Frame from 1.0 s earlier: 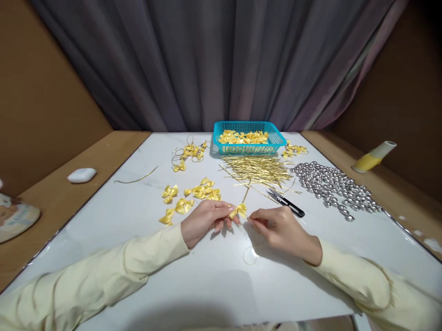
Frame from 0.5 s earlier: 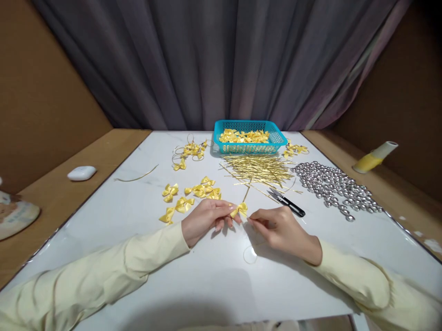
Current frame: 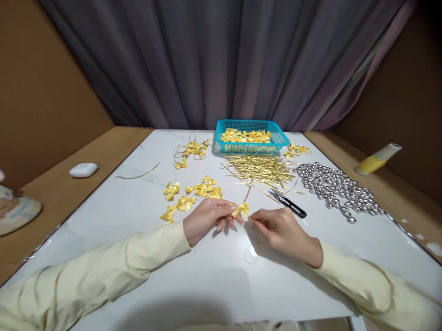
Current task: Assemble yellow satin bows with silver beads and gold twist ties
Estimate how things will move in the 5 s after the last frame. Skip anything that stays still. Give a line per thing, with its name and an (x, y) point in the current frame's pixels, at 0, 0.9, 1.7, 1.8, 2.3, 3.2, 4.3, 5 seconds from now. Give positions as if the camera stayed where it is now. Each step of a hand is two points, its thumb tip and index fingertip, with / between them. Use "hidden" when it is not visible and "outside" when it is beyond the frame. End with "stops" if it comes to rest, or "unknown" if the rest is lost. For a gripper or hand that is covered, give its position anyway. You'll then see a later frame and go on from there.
right hand: (257, 222)/(251, 227) (254, 219)/(253, 230) (249, 219)/(251, 231) (247, 217)/(250, 230) (243, 216)/(250, 230) (248, 215)/(249, 225) (253, 217)/(255, 226) (255, 220)/(254, 229)

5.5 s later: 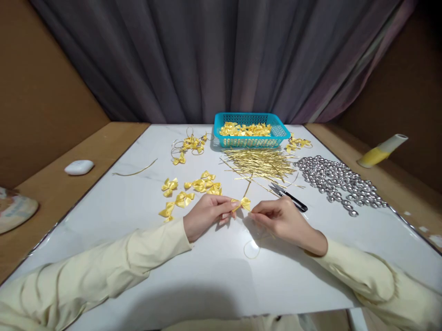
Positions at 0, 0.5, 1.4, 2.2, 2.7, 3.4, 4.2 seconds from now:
left hand: (241, 203)/(236, 218) (241, 205)/(236, 218) (241, 204)/(240, 217) (243, 205)/(242, 218) (243, 207)/(241, 219) (241, 206)/(238, 218) (245, 211)/(245, 219)

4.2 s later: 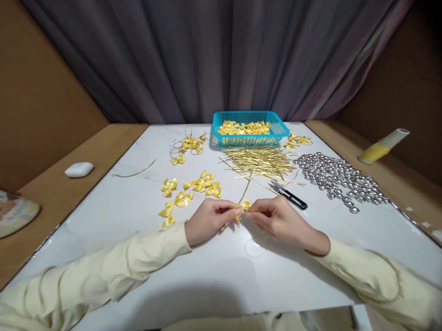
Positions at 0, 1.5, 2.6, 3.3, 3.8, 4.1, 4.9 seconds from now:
yellow satin bow: (243, 208) (240, 200) (247, 201) (247, 212) (247, 218) (243, 215) (247, 218)
sewing needle with thread: (244, 211) (247, 205) (249, 204) (249, 200) (246, 204) (250, 196) (252, 195)
left hand: (244, 211)/(245, 218) (239, 203)/(236, 219) (246, 209)/(250, 203) (245, 210)/(246, 222) (248, 214)/(247, 227) (246, 209)/(243, 223) (247, 214)/(246, 229)
right hand: (250, 215)/(254, 227) (255, 210)/(258, 218) (251, 210)/(257, 218) (252, 197)/(250, 204) (249, 203)/(253, 214) (251, 194)/(257, 210) (253, 192)/(267, 210)

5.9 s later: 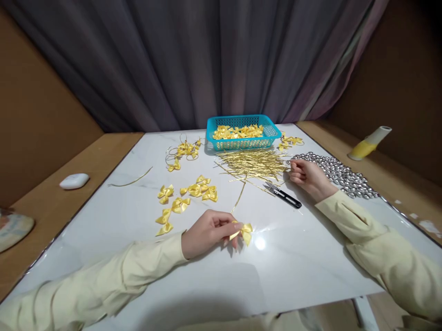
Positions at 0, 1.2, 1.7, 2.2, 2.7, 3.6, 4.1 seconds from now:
yellow satin bow: (243, 233) (243, 237) (242, 227) (299, 240) (344, 233) (343, 238) (344, 238)
sewing needle with thread: (289, 161) (300, 151) (305, 151) (345, 172) (360, 190) (368, 200) (358, 198)
left hand: (244, 226)/(237, 242) (248, 231)/(242, 243) (245, 221)/(239, 236) (308, 234)/(299, 247) (351, 229)/(343, 240) stops
right hand: (290, 163)/(301, 168) (297, 151)/(307, 160) (300, 152)/(308, 163) (353, 169)/(350, 181) (364, 188)/(365, 192) (382, 200)/(382, 211) (383, 204)/(378, 212)

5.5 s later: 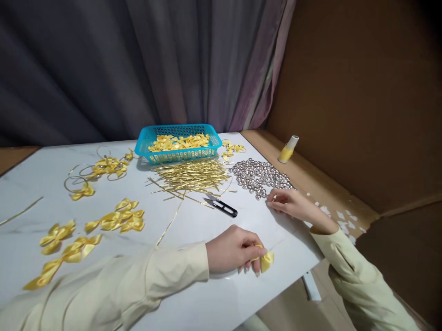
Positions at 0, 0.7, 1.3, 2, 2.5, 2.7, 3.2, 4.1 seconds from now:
yellow satin bow: (263, 259) (256, 252) (172, 265) (205, 279) (232, 309) (234, 296) (237, 273) (255, 248)
sewing needle with thread: (267, 201) (285, 179) (231, 181) (234, 253) (268, 240) (303, 238) (315, 212) (265, 218)
silver bead: (269, 200) (292, 179) (274, 198) (253, 221) stops
left hand: (269, 251)/(264, 265) (263, 244)/(256, 256) (179, 256)/(171, 274) (206, 271)/(202, 297) (233, 298)/(224, 319) (237, 287)/(229, 308) (241, 267)/(233, 278) (245, 242)/(252, 244)
right hand: (269, 204)/(271, 206) (293, 173)/(287, 180) (232, 183)/(235, 185) (236, 254)/(239, 287) (284, 236)/(280, 224) (316, 229)/(309, 215) (320, 221)/(306, 234) (269, 226)/(292, 234)

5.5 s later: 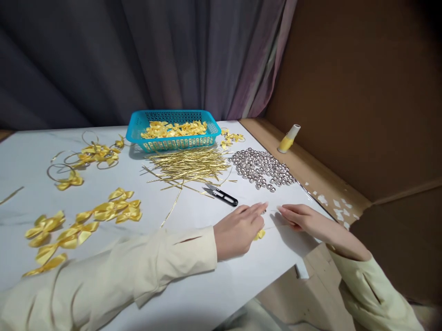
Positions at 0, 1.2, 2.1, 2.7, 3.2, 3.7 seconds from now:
yellow satin bow: (260, 235) (263, 242) (265, 244) (264, 241) (262, 237) (260, 249)
sewing needle with thread: (274, 211) (267, 214) (275, 222) (266, 218) stops
silver bead: (264, 210) (268, 223) (272, 223) (264, 221) (263, 222) (261, 224)
left hand: (254, 230)/(260, 228) (260, 238)/(261, 238) (258, 243)/(263, 240) (263, 227)/(270, 224) (261, 221)/(266, 238) (258, 232)/(267, 233)
right hand: (277, 209)/(294, 223) (271, 211)/(277, 225) (278, 221)/(294, 234) (269, 216)/(279, 233) (264, 222)/(269, 228) (274, 232)/(269, 231)

